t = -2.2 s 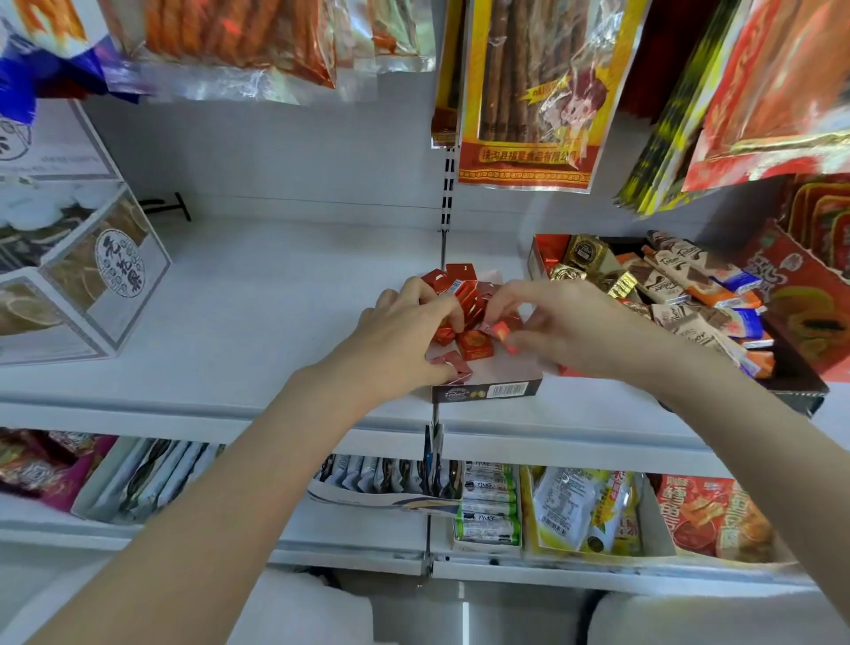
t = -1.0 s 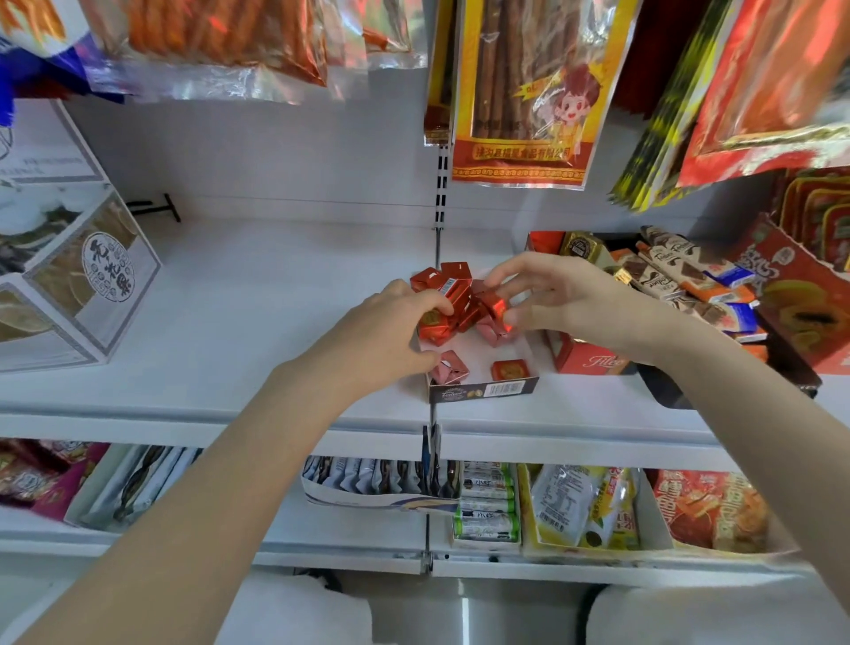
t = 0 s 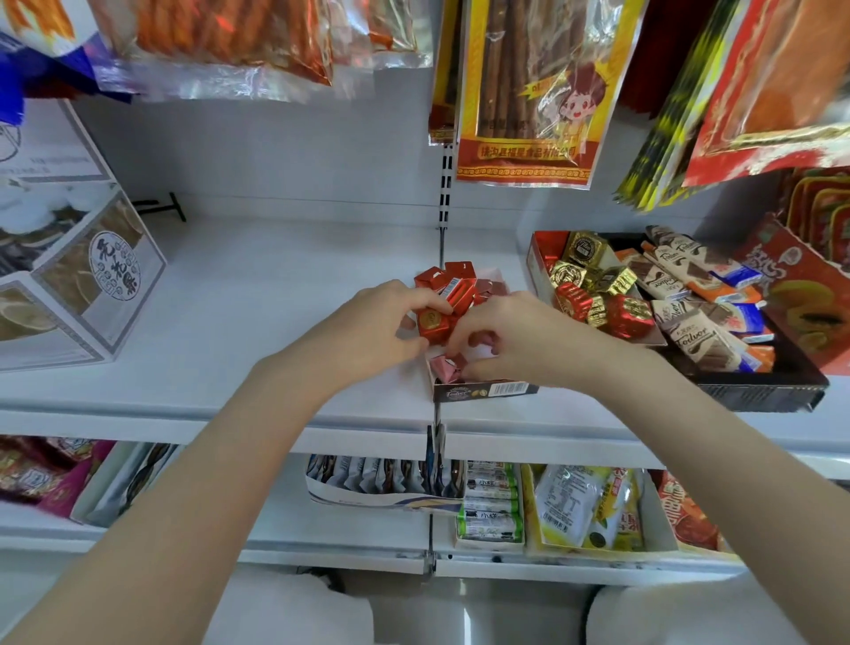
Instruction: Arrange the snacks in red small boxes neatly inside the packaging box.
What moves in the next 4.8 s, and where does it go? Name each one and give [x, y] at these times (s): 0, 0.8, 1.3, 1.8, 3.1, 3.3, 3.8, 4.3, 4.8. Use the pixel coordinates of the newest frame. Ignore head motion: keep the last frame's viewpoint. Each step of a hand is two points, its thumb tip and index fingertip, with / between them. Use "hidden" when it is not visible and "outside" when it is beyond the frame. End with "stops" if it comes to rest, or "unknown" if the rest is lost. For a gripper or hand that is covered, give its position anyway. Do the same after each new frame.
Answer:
small pink snack box: [446, 367] [532, 316] [488, 312] [455, 368] [450, 376] stops
small pink snack box: hidden hidden hidden hidden [504, 321] [508, 323] [476, 322] stops
left hand: [435, 337]/[460, 305] [501, 320]/[508, 285] [455, 313]/[462, 299] [438, 358]/[440, 341] [438, 362]/[443, 347] [440, 366]/[443, 350] [441, 363]/[447, 347] [467, 328]/[458, 314] [440, 361]/[447, 350]
right hand: [456, 367]/[442, 354] [525, 274]/[529, 321] [488, 313]/[494, 293] [449, 358]/[444, 351] [485, 341]/[493, 332] [506, 321]/[501, 306] [480, 330]/[466, 300] [467, 324]/[458, 305] [465, 317]/[454, 318]

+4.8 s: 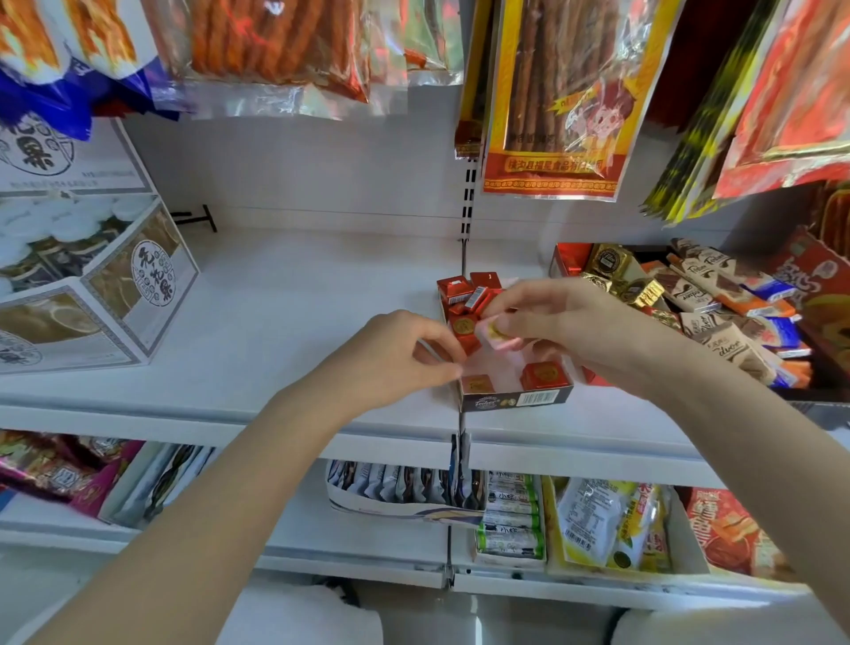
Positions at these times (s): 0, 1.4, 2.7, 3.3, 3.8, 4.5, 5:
small pink snack box: [499, 332] [463, 380] stops
small red snack box: [464, 327] [460, 333] [497, 383] stops
small red snack box: hidden hidden [461, 332] [461, 332] [463, 330] [500, 340] [529, 356]
left hand: [467, 370]/[473, 360] [460, 381]/[455, 363] [466, 376]/[466, 376] stops
right hand: [492, 327]/[481, 327] [463, 335]/[447, 317] [529, 371]/[514, 362] [498, 357]/[483, 345] [467, 351]/[458, 319] [500, 327]/[487, 323] [503, 359]/[483, 350]

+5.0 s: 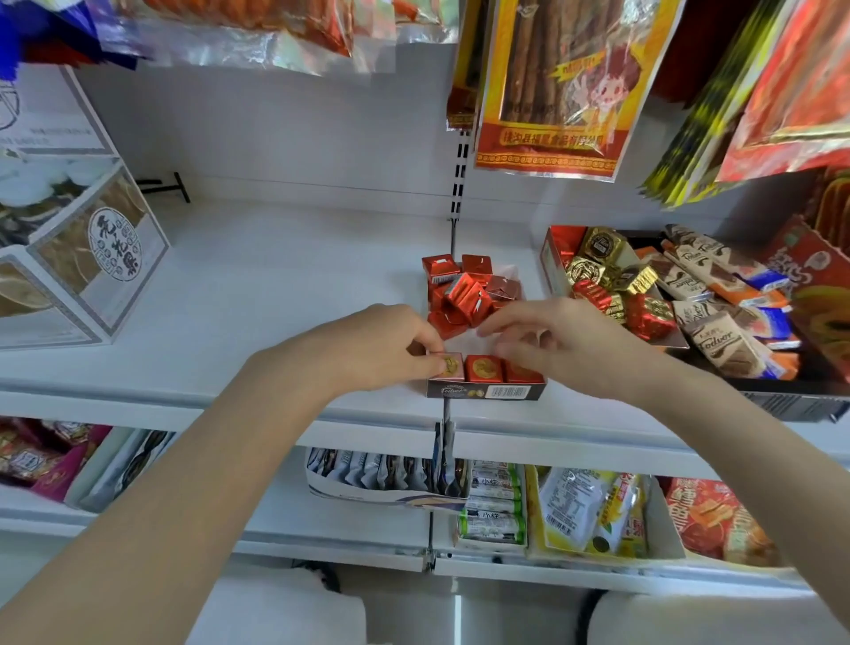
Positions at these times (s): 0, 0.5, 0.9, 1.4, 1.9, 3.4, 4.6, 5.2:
small red snack box: [466, 295] [466, 295] [466, 295] [466, 295] [468, 290] [512, 322] [515, 341] [515, 341]
small red snack box: hidden hidden hidden hidden hidden [470, 298] [469, 263] [472, 337]
left hand: [452, 363]/[452, 363] [490, 362]/[493, 345] [483, 365]/[489, 352] [484, 365]/[499, 349] [444, 351]/[447, 329] stops
right hand: [491, 344]/[471, 335] [506, 312]/[491, 287] [516, 312]/[499, 306] [515, 318]/[485, 333] [456, 302]/[466, 267] [503, 308]/[489, 297] [468, 286]/[461, 254] [469, 332]/[453, 316]

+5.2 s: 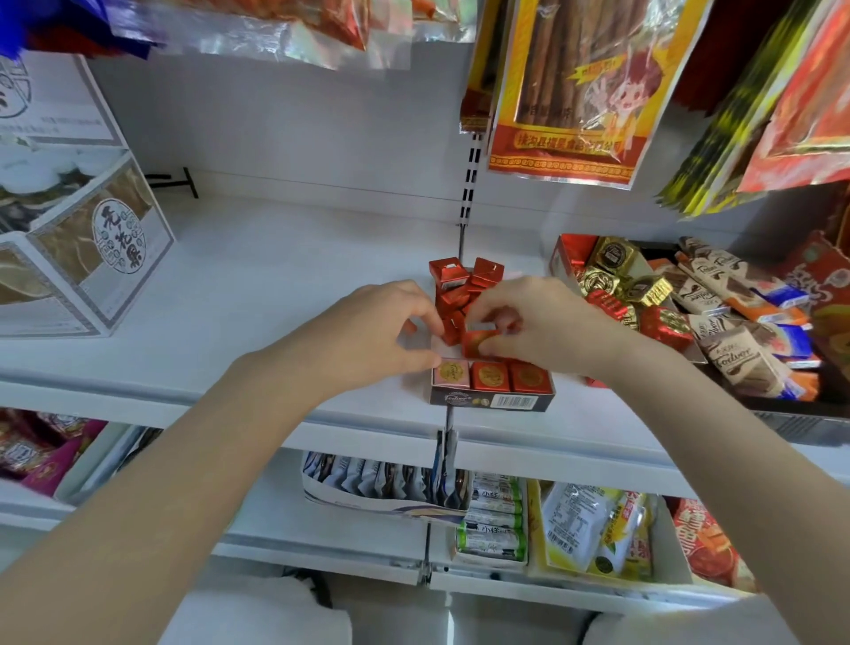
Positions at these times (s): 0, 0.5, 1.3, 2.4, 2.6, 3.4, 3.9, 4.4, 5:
shallow cardboard packaging box: [489, 354] [489, 350] [488, 350] [489, 349] [489, 346] [492, 347] [489, 372] stops
small pink snack box: [518, 290] [518, 290] [518, 290] [518, 290] [518, 290] [518, 290] [518, 290] [518, 290] [459, 330]
small red snack box: hidden [480, 311] [506, 266] [461, 314] [478, 282] [534, 295] [517, 348] [515, 354] hidden
left hand: [447, 359]/[453, 339] [448, 360]/[453, 339] [447, 359]/[454, 341] [448, 360]/[451, 338] [448, 360]/[451, 338] [504, 357]/[501, 336] [503, 394]/[491, 375] [504, 391]/[485, 365] [444, 362]/[446, 343]
right hand: [476, 339]/[460, 322] [488, 311]/[471, 314] [513, 304]/[492, 261] [433, 336]/[461, 318] [464, 299]/[466, 287] [523, 297]/[524, 279] [499, 334]/[509, 329] [506, 342]/[516, 335] [471, 323]/[451, 314]

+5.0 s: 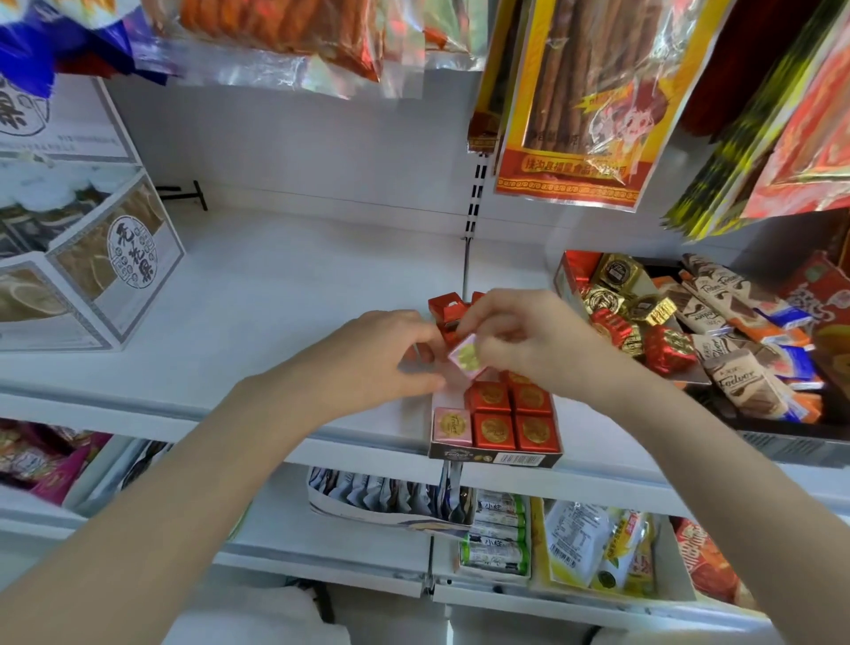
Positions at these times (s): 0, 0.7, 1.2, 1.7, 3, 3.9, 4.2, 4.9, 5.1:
small pink snack box: [467, 355] [454, 357] [447, 397] stops
small red snack box: [488, 303] [488, 303] [488, 303] [488, 303] [525, 370] stops
small red snack box: hidden hidden hidden [509, 346] [509, 346] [506, 330] [526, 280] [489, 369] [489, 369]
left hand: [451, 381]/[453, 361] [448, 383]/[449, 363] [442, 388]/[448, 355] [449, 382]/[454, 335] [450, 381]/[455, 354] [453, 384]/[456, 355] [450, 383]/[454, 356] [452, 382]/[453, 352] [452, 380]/[454, 349]
right hand: [477, 342]/[458, 334] [469, 361]/[452, 332] [442, 393]/[444, 382] [499, 313]/[496, 288] [521, 359]/[514, 355] [490, 322]/[520, 324] [523, 260]/[508, 278] [481, 303]/[481, 289] [459, 333]/[468, 306]

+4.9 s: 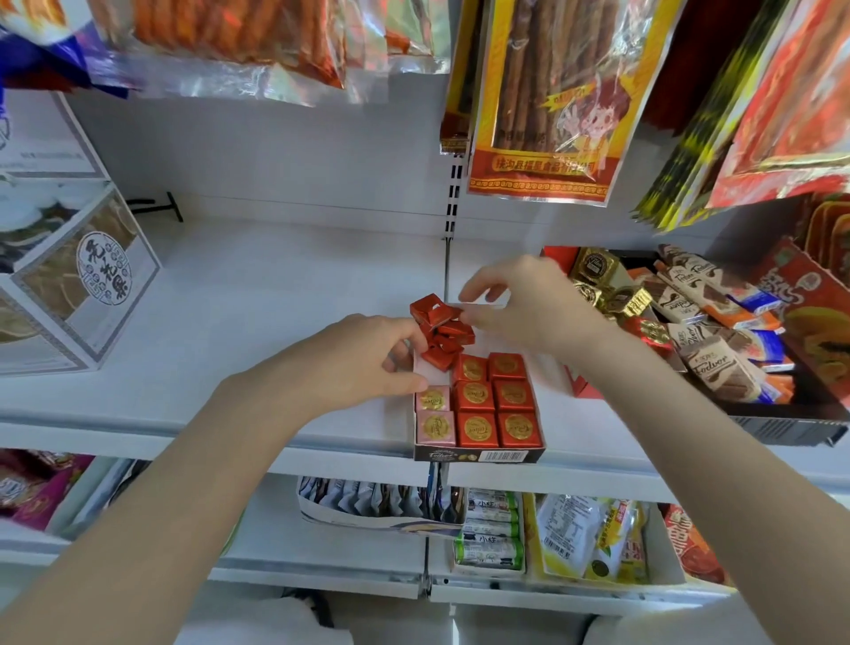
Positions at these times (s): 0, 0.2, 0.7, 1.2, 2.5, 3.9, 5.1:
small red snack box: [454, 330] [455, 329] [486, 300] [468, 323] hidden hidden hidden
small red snack box: [440, 355] [440, 355] [440, 355] [440, 355] [438, 354] [507, 304] [523, 298]
left hand: [435, 383]/[435, 353] [434, 381]/[436, 350] [434, 382]/[436, 350] [435, 383]/[437, 351] [433, 384]/[434, 354] [480, 355]/[450, 345] [483, 335]/[489, 323]
right hand: [460, 303]/[460, 289] [440, 334]/[449, 306] [491, 290]/[464, 279] [468, 315]/[474, 307] [428, 329]/[451, 324] [499, 289]/[501, 293] [533, 296]/[500, 269]

